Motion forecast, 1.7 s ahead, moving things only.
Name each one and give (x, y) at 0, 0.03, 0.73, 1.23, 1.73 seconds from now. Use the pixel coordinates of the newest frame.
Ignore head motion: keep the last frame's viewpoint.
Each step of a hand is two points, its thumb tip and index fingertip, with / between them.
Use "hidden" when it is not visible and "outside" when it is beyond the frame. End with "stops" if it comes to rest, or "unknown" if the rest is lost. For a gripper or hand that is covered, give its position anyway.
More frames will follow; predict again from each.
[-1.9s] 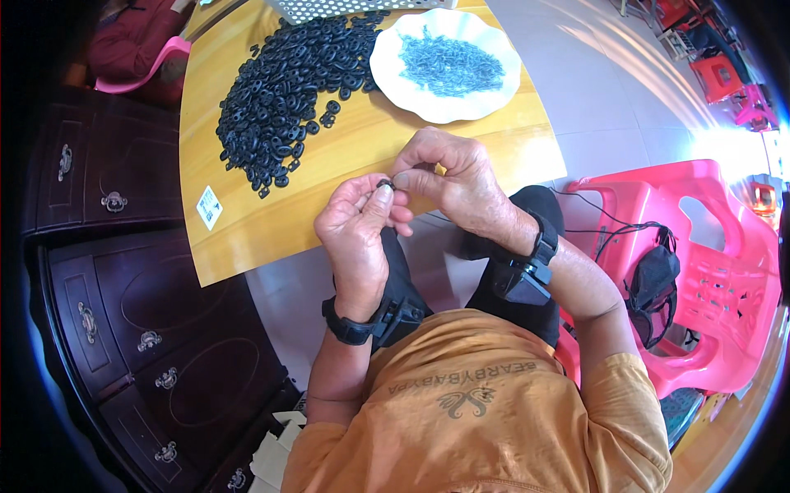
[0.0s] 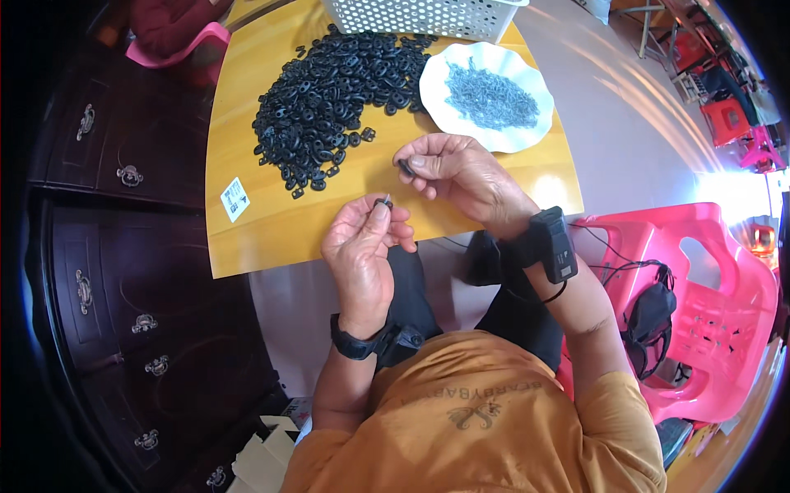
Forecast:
small black plastic piece with metal pin: (384, 202) (388, 203) (403, 205) stops
black plastic buckle ring: (405, 168) (408, 172) (415, 188) stops
left hand: (378, 205)/(385, 199) (382, 207)/(389, 200) (401, 206)/(403, 201) stops
right hand: (411, 159)/(402, 159) (414, 163)/(404, 163) (422, 182)/(414, 177) stops

